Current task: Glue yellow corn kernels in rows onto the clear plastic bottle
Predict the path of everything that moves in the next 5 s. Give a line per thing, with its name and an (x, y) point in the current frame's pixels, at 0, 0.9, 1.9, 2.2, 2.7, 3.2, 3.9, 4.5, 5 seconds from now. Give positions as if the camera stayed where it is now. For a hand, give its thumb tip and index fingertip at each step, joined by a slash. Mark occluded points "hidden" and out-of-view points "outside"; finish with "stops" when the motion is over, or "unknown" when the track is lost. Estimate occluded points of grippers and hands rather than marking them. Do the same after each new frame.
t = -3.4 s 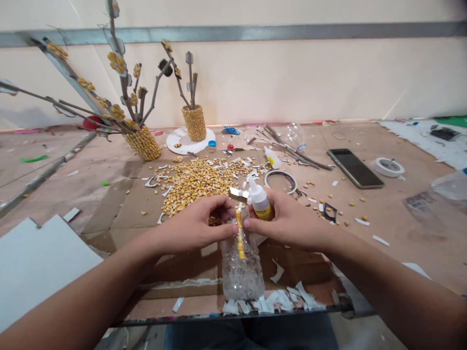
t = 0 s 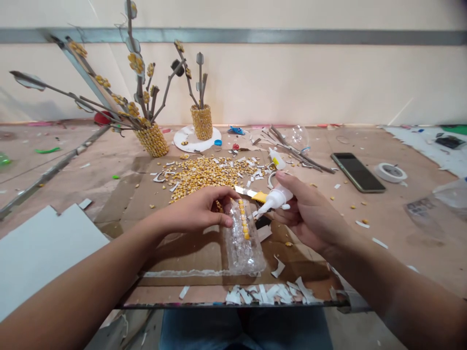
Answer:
white glue bottle with yellow label: (277, 198) (279, 219) (280, 220) (273, 220) (274, 219) (282, 225) (276, 226) (272, 232) (272, 239)
left hand: (234, 223)/(240, 205) (237, 225)/(240, 206) (237, 224)/(240, 205) (235, 226)/(234, 209) (235, 225)/(234, 209) (234, 225)/(232, 208) (237, 227)/(235, 209) (230, 231)/(226, 212) (230, 231)/(224, 212)
right hand: (272, 172)/(293, 197) (259, 231)/(269, 225) (258, 223)/(269, 225) (258, 216)/(264, 222) (264, 215)/(263, 218) (267, 232)/(275, 224) (260, 234)/(276, 234) (266, 241)/(265, 230) (268, 253)/(267, 239)

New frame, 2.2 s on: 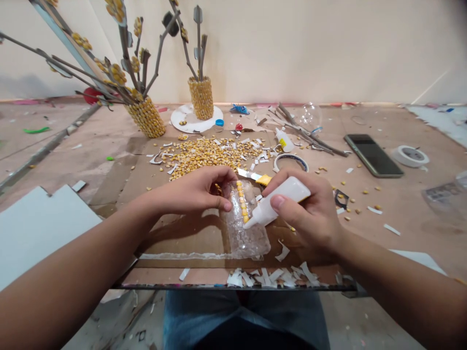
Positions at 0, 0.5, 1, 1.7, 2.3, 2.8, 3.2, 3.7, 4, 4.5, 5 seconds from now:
white glue bottle with yellow label: (279, 201) (280, 201) (293, 205) (284, 208) (278, 215) (279, 222) (280, 224) (277, 221) (274, 214) (279, 225) (278, 214)
left hand: (236, 209)/(235, 192) (236, 209)/(235, 191) (235, 208)/(233, 191) (237, 210)/(235, 192) (230, 214)/(225, 195) (230, 215)/(223, 195) (230, 214)/(223, 195) (231, 212)/(226, 195) stops
right hand: (263, 197)/(269, 204) (269, 196)/(268, 200) (275, 213)/(282, 205) (266, 216)/(284, 216) (271, 224)/(270, 213) (274, 237)/(272, 223) (276, 238)/(278, 226) (264, 221)/(266, 217) (269, 219)/(266, 213) (275, 234)/(276, 223) (261, 218)/(270, 211)

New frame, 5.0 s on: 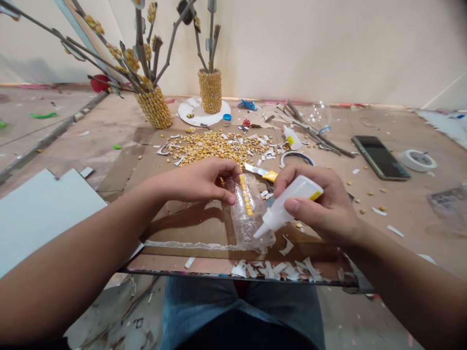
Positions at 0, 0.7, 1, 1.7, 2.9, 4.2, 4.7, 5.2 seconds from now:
clear plastic bottle with a row of corn kernels: (250, 214) (260, 214) stops
white glue bottle with yellow label: (290, 204) (315, 179) (318, 183) (319, 177) (306, 182) (315, 181) (325, 185) (317, 179)
left hand: (238, 204)/(235, 190) (226, 160)/(232, 164) (290, 176)/(285, 160) (298, 175)/(305, 176) (286, 188)/(276, 198) (299, 192)/(281, 199) (337, 215)/(358, 183) (357, 197)/(349, 188)
right hand: (273, 207)/(281, 202) (316, 191)/(299, 184) (318, 205)/(313, 192) (304, 185)/(316, 189) (294, 201)/(317, 195) (308, 193)/(328, 198) (316, 201)/(313, 201) (308, 209)/(331, 197)

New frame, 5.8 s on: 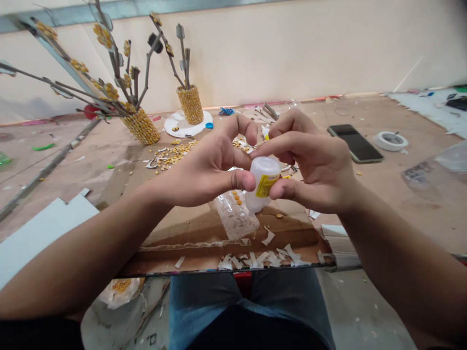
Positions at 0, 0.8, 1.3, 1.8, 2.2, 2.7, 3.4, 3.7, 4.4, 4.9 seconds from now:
white glue bottle with yellow label: (262, 181) (271, 171) (257, 167) (245, 178) (248, 180) (241, 176) (243, 177) (245, 178) (245, 175) (265, 170)
left hand: (286, 189)/(269, 155) (283, 162)/(249, 164) (226, 204)/(225, 188) (224, 205)/(228, 187) (225, 205)/(229, 187) (222, 200)/(224, 187) (220, 200)/(221, 185) stops
right hand: (263, 202)/(263, 166) (276, 176)/(266, 163) (262, 155)/(252, 159) (248, 177)/(238, 180) (246, 180)/(242, 184) (246, 180)/(236, 149) (241, 185)/(236, 178) (240, 185)/(235, 183) (243, 169)/(243, 152) (249, 145)/(265, 156)

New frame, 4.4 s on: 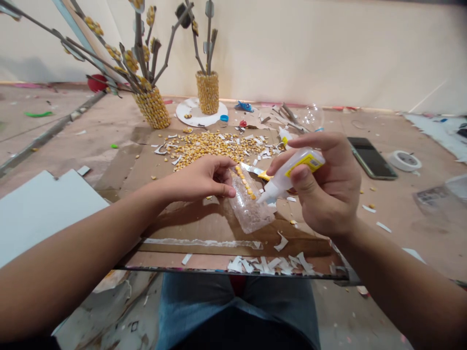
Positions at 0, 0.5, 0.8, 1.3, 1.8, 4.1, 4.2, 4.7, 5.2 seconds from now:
clear plastic bottle with a row of corn kernels: (249, 199) (249, 200) (252, 203) (254, 200) (259, 204) (267, 203) (267, 202) (266, 199) (264, 195)
white glue bottle with yellow label: (291, 174) (303, 172) (295, 172) (294, 172) (310, 171) hidden (304, 195) (316, 177) (316, 174)
left hand: (239, 197)/(238, 182) (239, 196)/(236, 181) (242, 198)/(239, 183) (245, 195)/(237, 183) (250, 201)/(241, 187) (260, 202)/(246, 193) (260, 202)/(245, 193) (258, 197)/(244, 190) (254, 192)/(242, 183)
right hand: (291, 166)/(292, 148) (295, 140)/(302, 156) (309, 125)/(297, 157) (294, 142)/(299, 146) (347, 135)/(358, 127) unknown

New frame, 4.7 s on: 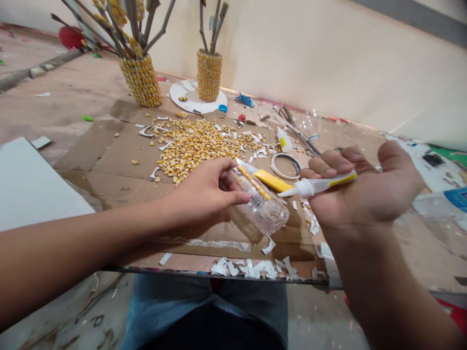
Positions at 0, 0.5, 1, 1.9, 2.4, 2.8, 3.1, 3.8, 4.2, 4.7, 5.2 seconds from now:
clear plastic bottle with a row of corn kernels: (260, 201) (262, 196) (258, 189) (241, 206) (250, 207) (249, 205) (255, 201) (253, 198) (265, 206) stops
white glue bottle with yellow label: (321, 185) (332, 183) (359, 156) (263, 115) stops
white glue bottle with yellow label: (285, 140) (285, 140) (285, 140) (285, 140) (283, 132) (314, 132) (326, 142) (308, 161) (323, 131) (337, 133) (222, 122)
left hand: (253, 198)/(238, 189) (249, 192)/(238, 181) (243, 185)/(232, 175) (231, 199)/(229, 181) (232, 199)/(231, 180) (232, 199)/(231, 181) (232, 197)/(228, 182) (228, 192)/(232, 167) (226, 157)/(222, 148) (296, 179)/(285, 142) (229, 142)/(218, 145)
right hand: (385, 138)/(364, 167) (420, 129)/(389, 175) (406, 143)/(412, 144) (269, 102)/(275, 99) (275, 138)/(279, 135) (308, 143)/(291, 151) (320, 167)/(300, 169) (300, 180)/(288, 178) (301, 138)/(294, 151) (307, 159)/(276, 162) (255, 177)/(257, 176)

